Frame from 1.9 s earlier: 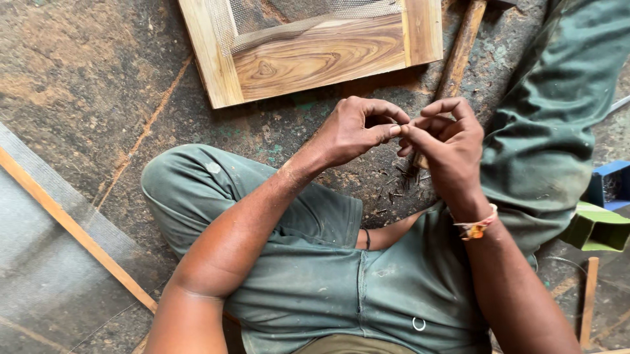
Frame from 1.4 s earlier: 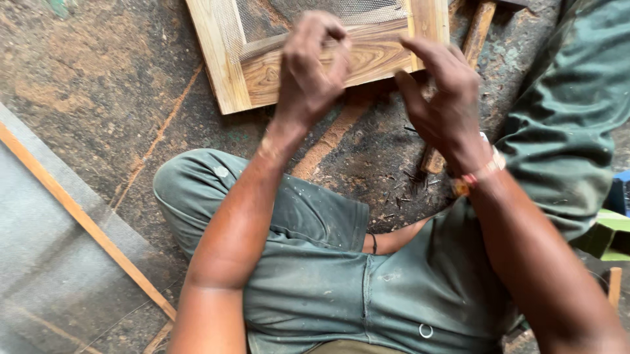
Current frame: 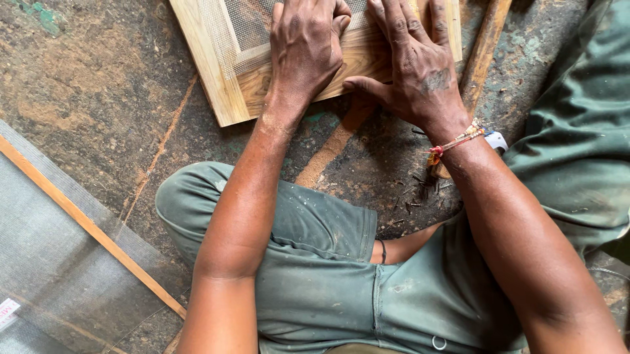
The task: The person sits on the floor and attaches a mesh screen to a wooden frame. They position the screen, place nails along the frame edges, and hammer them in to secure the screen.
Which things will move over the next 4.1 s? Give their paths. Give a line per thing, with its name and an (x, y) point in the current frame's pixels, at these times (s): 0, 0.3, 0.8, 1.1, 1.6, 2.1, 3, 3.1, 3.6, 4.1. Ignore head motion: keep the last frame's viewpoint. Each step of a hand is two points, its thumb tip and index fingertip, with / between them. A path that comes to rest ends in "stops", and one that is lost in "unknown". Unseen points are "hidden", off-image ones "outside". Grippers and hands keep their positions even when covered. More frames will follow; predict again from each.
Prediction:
wooden-handled hammer: (480, 59) (480, 59) (480, 59) (480, 59) (512, 77) (450, 85) (409, 102) (412, 103) (544, 21) outside
cut piece of wire mesh screen: (256, 22) (256, 21) (263, 14) (293, 3) (299, 1) outside outside outside outside outside
small metal nail: (349, 17) (350, 17) (354, 15) (354, 22) (356, 27) (356, 29) (357, 32) (357, 28) hidden hidden
left hand: (346, 15)/(340, 21) (346, 15)/(341, 23) (350, 16)/(344, 18) (352, 22)/(345, 26) (352, 29)/(345, 32) (352, 31)/(346, 31) (355, 32)/(345, 31) (357, 28)/(344, 22) (370, 21)/(361, 19) (374, 20)/(367, 21)
right hand: (346, 85)/outside (345, 87)/outside (403, 54)/outside (468, 64)/(505, 61) (493, 84)/(498, 78) (443, 98)/(470, 67) (424, 129)/(426, 86) (428, 127)/(437, 81) outside outside

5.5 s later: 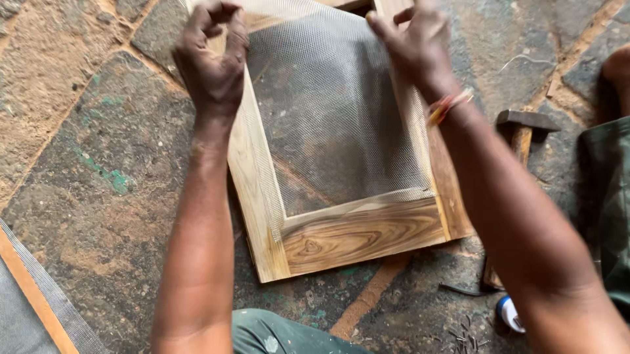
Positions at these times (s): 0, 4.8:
right hand: (369, 24)/(389, 6) (360, 226)/(372, 183)

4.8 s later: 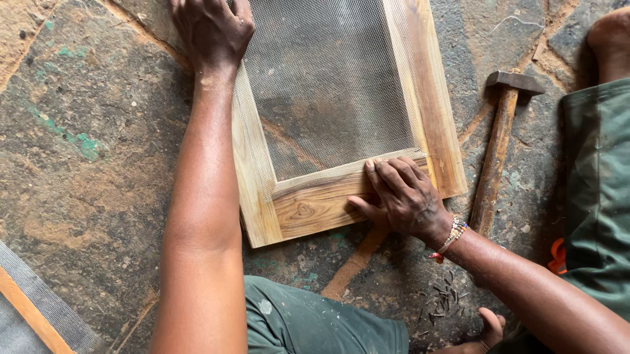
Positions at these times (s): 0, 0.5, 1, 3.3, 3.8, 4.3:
cut piece of wire mesh screen: (325, 79) (329, 78) (344, 46) (321, 92) (317, 97) (315, 83)
right hand: (352, 203)/(370, 162) (354, 202)/(373, 163) (358, 185)/(379, 159) (349, 181)/(359, 156) (355, 167)/(349, 150) (351, 164)/(345, 147)

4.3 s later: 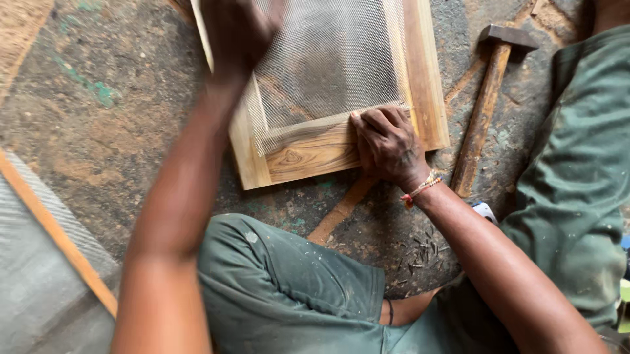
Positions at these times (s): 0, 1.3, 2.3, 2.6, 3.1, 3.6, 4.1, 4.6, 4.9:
wooden-handled hammer: (484, 103) (484, 103) (467, 142) (397, 161) (396, 164) (399, 156) (404, 161) (401, 160) (400, 157)
cut piece of wire mesh screen: (325, 51) (321, 95) (323, 93) (319, 91) (316, 94) (321, 71) (328, 30) stops
right hand: (359, 131)/(353, 114) (380, 131)/(375, 125) (463, 192)/(490, 169) (417, 216)/(422, 183) (415, 214)/(420, 183) (422, 207)/(423, 176) (420, 212)/(422, 176) (415, 215)/(418, 178) (418, 212)/(416, 173)

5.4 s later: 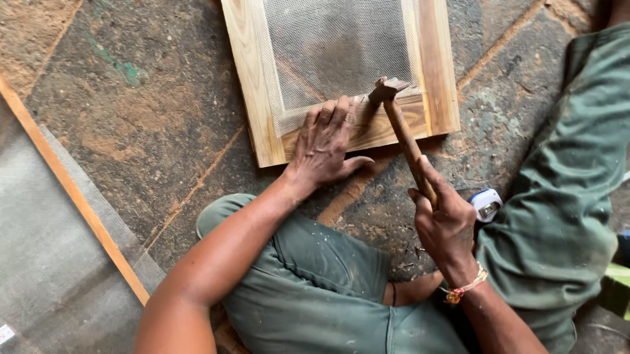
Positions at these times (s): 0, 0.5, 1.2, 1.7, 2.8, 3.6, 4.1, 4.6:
wooden-handled hammer: (408, 144) (411, 135) (415, 122) (421, 115) (414, 120) (485, 148) (476, 159) (466, 166)
cut piece of wire mesh screen: (340, 47) (337, 64) (326, 67) (328, 66) (323, 69) (303, 95) (315, 88) (315, 88)
left hand: (371, 158)/(349, 101) (364, 157)/(347, 104) (365, 151)/(348, 101) (362, 150)/(343, 106) (362, 145)/(338, 116) (366, 140)/(348, 106) (401, 227)/(403, 225) (409, 237)/(417, 225)
right hand: (418, 191)/(427, 157) (418, 187)/(429, 157) (425, 180)/(428, 149) (421, 176)/(428, 144) (417, 170)/(414, 142) (466, 156)/(491, 135) (459, 159)/(480, 144) (452, 161)/(471, 154)

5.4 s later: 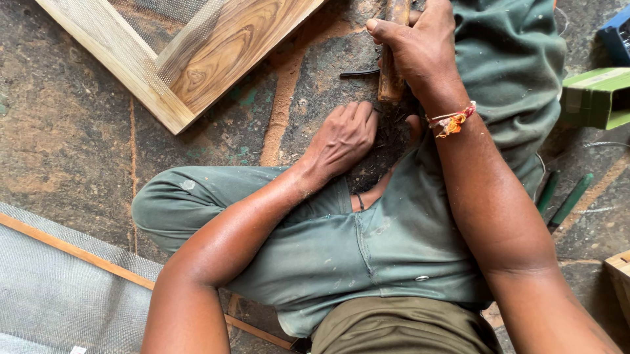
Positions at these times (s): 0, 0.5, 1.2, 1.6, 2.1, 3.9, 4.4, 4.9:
wooden-handled hammer: (395, 22) (394, 29) (391, 29) (387, 31) (389, 14) (226, 101) (220, 101) (263, 96)
small metal nail: hidden hidden hidden (349, 107) (307, 89) hidden (132, 85) (141, 77)
left hand: (366, 128)/(362, 125) (347, 107)/(338, 105) (344, 113)/(337, 113) (336, 122)/(343, 114) (301, 99)/(295, 91) unknown
right hand: (374, 24)/(391, 19) (374, 29)/(391, 26) (372, 29)/(387, 24) (369, 31)/(383, 28) (364, 36)/(385, 3) (266, 139)/(229, 111) (261, 138)/(224, 112) (292, 146)/(265, 110)

